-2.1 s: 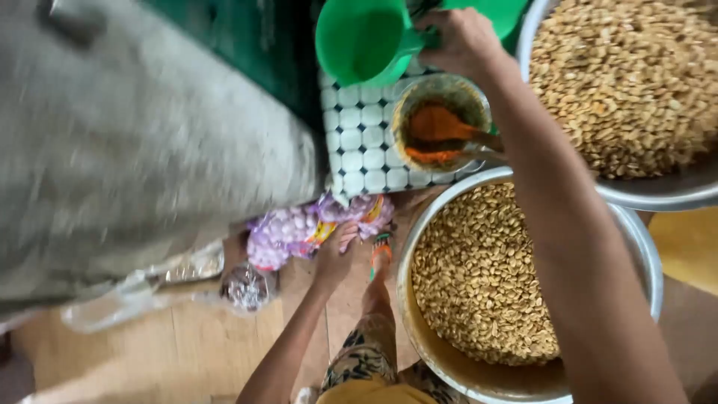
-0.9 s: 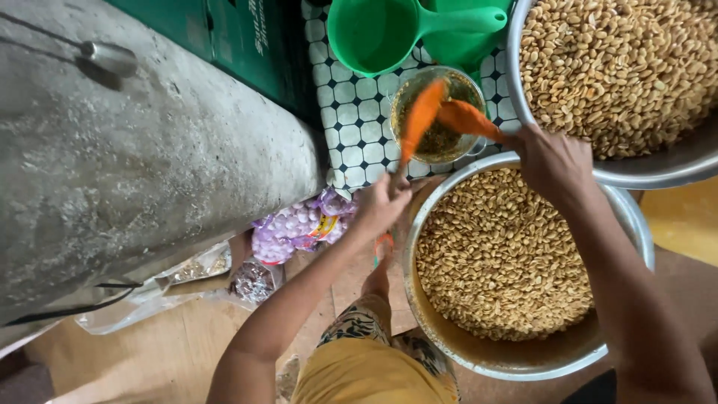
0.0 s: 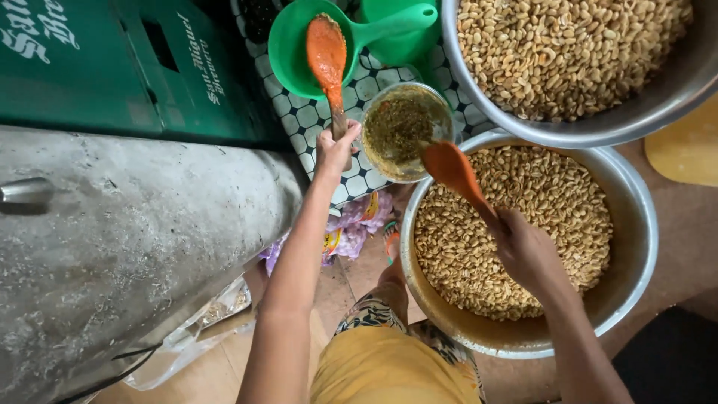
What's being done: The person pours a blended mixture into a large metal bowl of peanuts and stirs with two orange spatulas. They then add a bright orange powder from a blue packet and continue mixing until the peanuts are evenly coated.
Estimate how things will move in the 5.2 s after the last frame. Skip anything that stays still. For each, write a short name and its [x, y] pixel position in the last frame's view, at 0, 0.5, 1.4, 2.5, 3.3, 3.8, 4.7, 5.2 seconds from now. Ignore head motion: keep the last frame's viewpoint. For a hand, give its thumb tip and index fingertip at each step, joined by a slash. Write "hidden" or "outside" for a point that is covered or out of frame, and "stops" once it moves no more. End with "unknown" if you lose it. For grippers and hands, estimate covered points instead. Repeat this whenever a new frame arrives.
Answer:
orange spatula with wooden handle: [331, 79] [361, 89] [467, 159] [391, 179] [481, 198] [502, 172] [488, 165] [385, 146]
orange spatula with wooden handle: [468, 187] [446, 142] [502, 253] [592, 317] [552, 306] [654, 343] [546, 277] [584, 235]
clear plastic blender cup: [408, 131] [424, 138] [532, 233] [461, 232] [545, 259] [567, 219] [531, 231] [467, 195]
left hand: [364, 124]/[361, 129] [379, 143]/[377, 151] [479, 219]/[473, 221] [414, 240]/[409, 247] [489, 258]/[492, 243] [512, 223]/[517, 206] [493, 234]/[481, 229] [421, 202]/[421, 207]
right hand: [487, 240]/[489, 227] [454, 194]/[463, 170] [507, 303]/[510, 280] [597, 368]/[605, 347] [587, 346]/[568, 321] [677, 372]/[655, 343] [580, 318]/[573, 287] [613, 291]/[599, 263]

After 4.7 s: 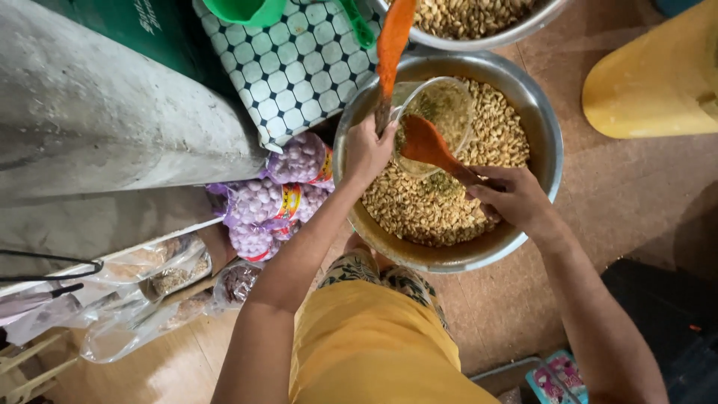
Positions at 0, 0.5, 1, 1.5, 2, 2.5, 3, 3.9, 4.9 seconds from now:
orange spatula with wooden handle: [389, 62] [298, 50] [238, 63] [297, 28] [303, 36] [229, 41] [249, 69] [366, 118] [420, 150]
orange spatula with wooden handle: [443, 157] [468, 110] outside [391, 98] [403, 94] [538, 11] [499, 121] [517, 238] [486, 181]
clear plastic blender cup: [433, 123] [376, 95] [331, 79] [374, 77] [374, 77] [326, 53] [314, 30] stops
left hand: [398, 126]/[392, 128] [336, 103]/[338, 111] [286, 101]/[286, 100] [328, 89]/[329, 95] [336, 93]/[334, 106] [284, 75]/[276, 71] [285, 82]/[283, 85] [350, 149]/[349, 146] [401, 163]/[396, 167]
right hand: [473, 190]/[470, 168] [494, 156]/[489, 142] outside [420, 118]/[408, 112] [439, 126]/[433, 120] [540, 22]/[531, 22] [516, 149]/[512, 164] [511, 264]/[524, 270] [493, 199]/[493, 201]

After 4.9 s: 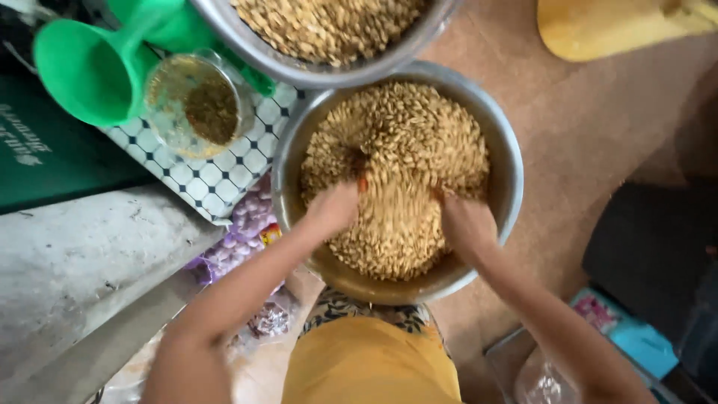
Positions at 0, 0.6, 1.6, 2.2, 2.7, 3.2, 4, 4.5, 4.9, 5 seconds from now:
orange spatula with wooden handle: [362, 182] [359, 184] [372, 174] [339, 169] [317, 192] [356, 211] [333, 198] [354, 228] [315, 224] [327, 228]
orange spatula with wooden handle: [442, 196] [429, 189] [445, 171] [453, 150] [455, 181] [441, 229] [472, 214] [440, 240] [459, 248] [440, 249]
left hand: [346, 206]/[345, 206] [344, 212]/[346, 205] [347, 193]/[351, 189] [318, 200]/[319, 202] [297, 231]/[307, 215] [356, 247]/[357, 247] [316, 235]/[315, 231] [354, 238]/[352, 244] [314, 245]/[310, 236] [324, 249]/[319, 243]
right hand: [455, 216]/[456, 214] [444, 209]/[448, 209] [471, 185]/[469, 187] [484, 176]/[499, 181] [495, 214]/[487, 208] [434, 233]/[447, 237] [477, 237]/[487, 242] [442, 254]/[450, 259] [466, 257]/[477, 257] [450, 266]/[462, 263]

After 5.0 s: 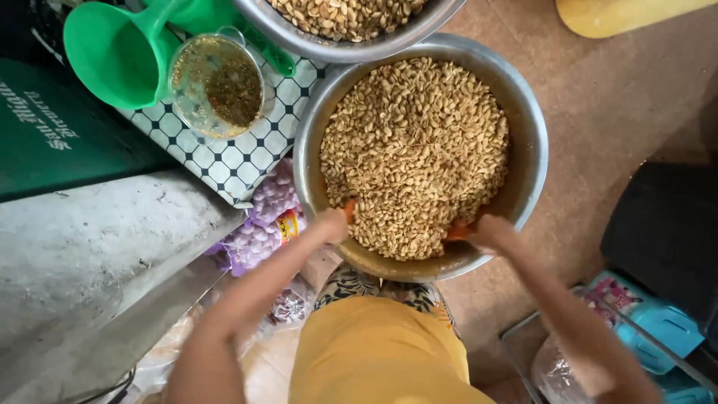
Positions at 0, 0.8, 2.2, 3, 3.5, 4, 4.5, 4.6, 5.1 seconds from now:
orange spatula with wooden handle: [348, 211] [359, 181] [363, 165] [369, 178] [377, 149] [363, 125] [360, 124] [367, 129] [349, 130]
orange spatula with wooden handle: [460, 232] [484, 198] [470, 158] [461, 171] [454, 134] [450, 102] [441, 94] [434, 105] [396, 98]
left hand: [345, 231]/[340, 226] [361, 194]/[361, 200] [367, 181]/[362, 179] [361, 205]/[358, 191] [373, 174]/[371, 170] [364, 160]/[363, 158] [361, 161]/[353, 158] [365, 163]/[359, 165] [346, 167]/[345, 167]
right hand: [471, 249]/[483, 245] [481, 214]/[489, 221] [483, 181]/[488, 185] [470, 171]/[478, 182] [470, 148]/[471, 149] [481, 130]/[482, 136] [474, 113]/[482, 119] [454, 123]/[453, 116] [431, 128]/[445, 133]

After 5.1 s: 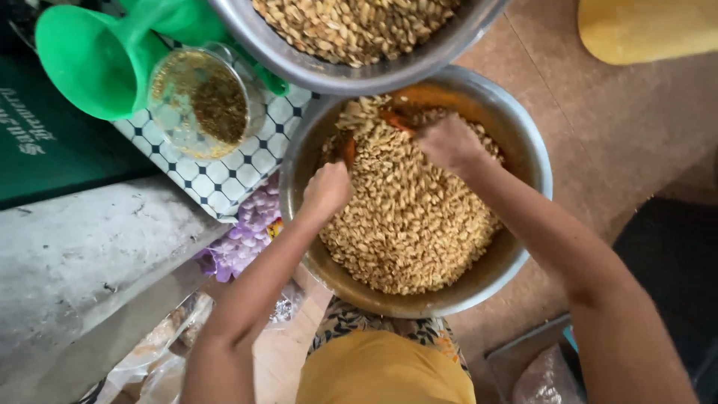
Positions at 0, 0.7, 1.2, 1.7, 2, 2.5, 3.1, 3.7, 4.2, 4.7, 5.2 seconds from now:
orange spatula with wooden handle: [348, 154] [367, 208] [323, 210] [392, 230] [318, 208] [366, 231] [332, 213] [307, 177] [357, 215] [332, 170] [347, 217]
orange spatula with wooden handle: [402, 122] [465, 219] [496, 235] [458, 243] [501, 262] [451, 257] [409, 272] [498, 283] [423, 245] [477, 247] [443, 250]
left hand: [341, 193]/[341, 191] [369, 231]/[367, 227] [308, 236]/[304, 231] [390, 249]/[387, 253] [312, 241]/[308, 235] [359, 250]/[350, 238] [326, 240]/[322, 233] [295, 209]/[293, 216] [358, 234]/[356, 223] [327, 184]/[323, 178] [315, 242]/[332, 226]
right hand: [436, 157]/[450, 165] [460, 232]/[469, 233] [516, 244]/[519, 250] [453, 260]/[464, 261] [505, 254]/[513, 250] [451, 274]/[461, 276] [407, 281]/[417, 282] [491, 284]/[519, 310] [423, 255]/[428, 261] [474, 262]/[476, 268] [448, 275]/[453, 278]

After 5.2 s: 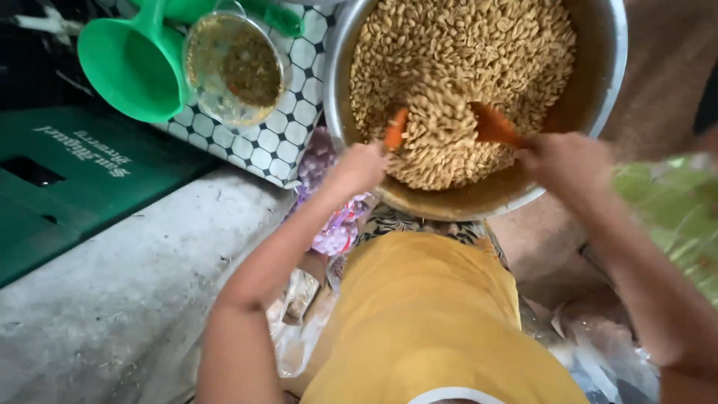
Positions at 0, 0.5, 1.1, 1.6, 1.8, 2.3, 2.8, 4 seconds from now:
orange spatula with wooden handle: [393, 135] [408, 114] [428, 154] [473, 140] [454, 100] outside outside outside
orange spatula with wooden handle: [503, 130] [505, 97] [600, 93] [623, 16] outside outside outside outside
left hand: [371, 168]/[381, 151] [409, 137]/[405, 135] [453, 184]/[433, 192] [509, 162]/[483, 165] [494, 114]/[477, 119] outside outside outside
right hand: [515, 151]/[522, 155] [524, 127]/[527, 130] [650, 112]/[644, 103] [698, 6]/[674, 0] outside outside outside outside

